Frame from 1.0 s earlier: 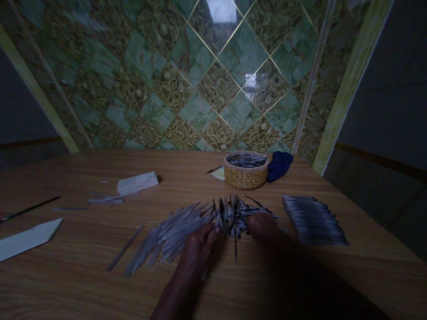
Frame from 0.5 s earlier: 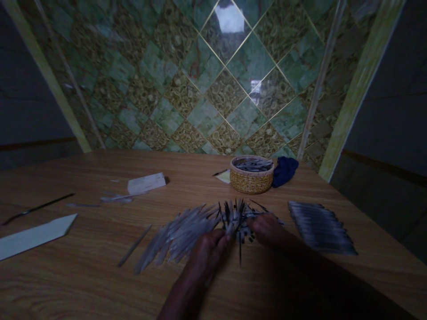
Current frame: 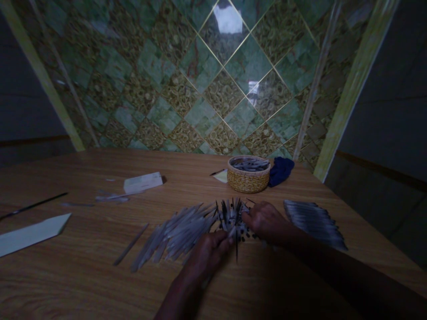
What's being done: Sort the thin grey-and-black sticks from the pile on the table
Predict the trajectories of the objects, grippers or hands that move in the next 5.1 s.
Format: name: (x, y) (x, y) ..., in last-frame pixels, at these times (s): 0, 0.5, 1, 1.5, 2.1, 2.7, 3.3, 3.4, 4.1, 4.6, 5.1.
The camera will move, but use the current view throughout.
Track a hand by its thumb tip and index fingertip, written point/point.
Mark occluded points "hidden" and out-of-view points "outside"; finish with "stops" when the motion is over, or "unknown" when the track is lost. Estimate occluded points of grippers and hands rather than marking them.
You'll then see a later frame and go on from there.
translucent grey pen barrel: (225, 246) (224, 252) (220, 245) (220, 247) (234, 240) (242, 242) (244, 245) (244, 246) (245, 251) stops
left hand: (233, 240)/(229, 253) (236, 240)/(231, 255) (228, 228)/(229, 226) (229, 228)/(230, 228) (241, 242)/(241, 251) (246, 249)/(247, 255) (248, 252)/(247, 262) (248, 252)/(247, 263) (249, 255)/(243, 269) stops
right hand: (251, 220)/(249, 222) (245, 226)/(245, 229) (251, 225)/(247, 225) (245, 241)/(243, 240) (251, 240)/(250, 234) (254, 238)/(250, 234) (254, 240)/(250, 237) (254, 241)/(250, 238) (250, 244)/(252, 252) (250, 244)/(253, 247) (250, 246)/(253, 247)

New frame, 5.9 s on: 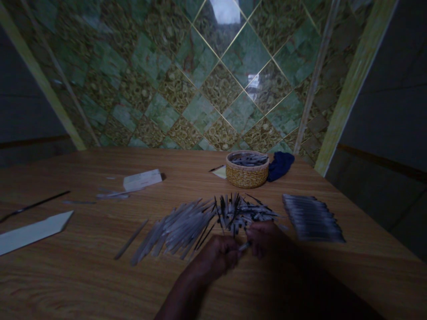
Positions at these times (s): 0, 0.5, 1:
left hand: (244, 253)/(236, 263) (239, 251)/(239, 256) (234, 247)/(232, 257)
right hand: (246, 235)/(250, 243) (245, 234)/(250, 247) (249, 226)/(254, 240)

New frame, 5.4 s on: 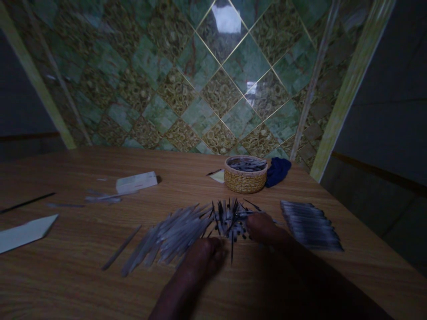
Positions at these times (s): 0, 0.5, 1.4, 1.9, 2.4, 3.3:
translucent grey pen barrel: hidden hidden hidden hidden (188, 225) (238, 256)
right hand: (251, 229)/(250, 230) (234, 241)/(235, 244) (248, 261)/(248, 263) (250, 261)/(249, 263) (245, 250)/(245, 256) (241, 254)/(241, 253)

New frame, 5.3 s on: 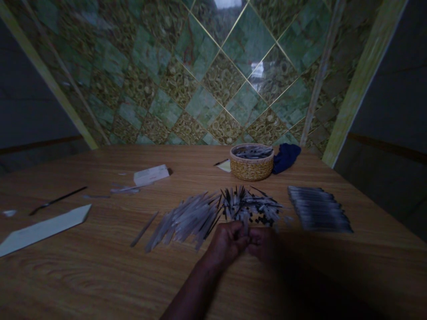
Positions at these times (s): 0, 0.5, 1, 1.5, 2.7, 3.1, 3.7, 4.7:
translucent grey pen barrel: (246, 231) (245, 225) (246, 229) (228, 217) (228, 214) (228, 216) (237, 223) (238, 226)
thin black pen refill: (238, 232) (238, 232) (238, 232) (238, 232) (238, 232) (247, 232) (265, 189) (259, 186)

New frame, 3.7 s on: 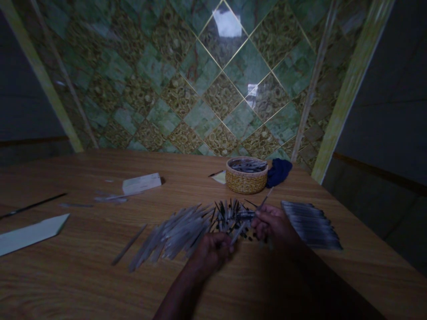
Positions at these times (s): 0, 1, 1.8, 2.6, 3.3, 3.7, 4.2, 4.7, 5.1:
translucent grey pen barrel: (234, 239) (234, 242) (230, 234) (234, 242) (238, 245) (238, 247) (238, 245) (243, 245) (244, 249)
thin black pen refill: (262, 204) (256, 200) (249, 217) (251, 215) (251, 223) (249, 226) (249, 231) hidden hidden
left hand: (237, 248)/(232, 255) (239, 246)/(236, 249) (235, 239)/(233, 237) (240, 247)/(237, 247) (244, 251)/(242, 255) (245, 252)/(242, 256) (241, 250)/(240, 253) (237, 254)/(236, 263) (237, 260)/(237, 267)
right hand: (254, 213)/(257, 218) (247, 211)/(250, 216) (246, 221)/(245, 224) (254, 221)/(254, 219) (255, 219)/(251, 217) (253, 222)/(249, 220) (255, 224)/(253, 222) (257, 238)/(257, 238) (257, 241)/(262, 248)

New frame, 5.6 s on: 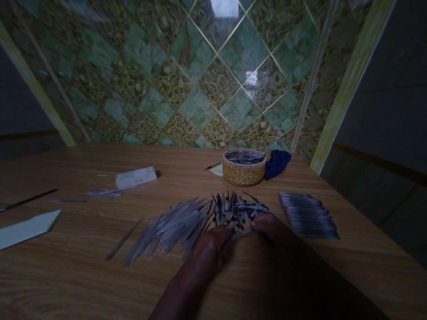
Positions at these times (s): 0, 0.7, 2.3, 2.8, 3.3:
right hand: (250, 223)/(260, 234) (244, 224)/(251, 240) (244, 225)/(249, 236) stops

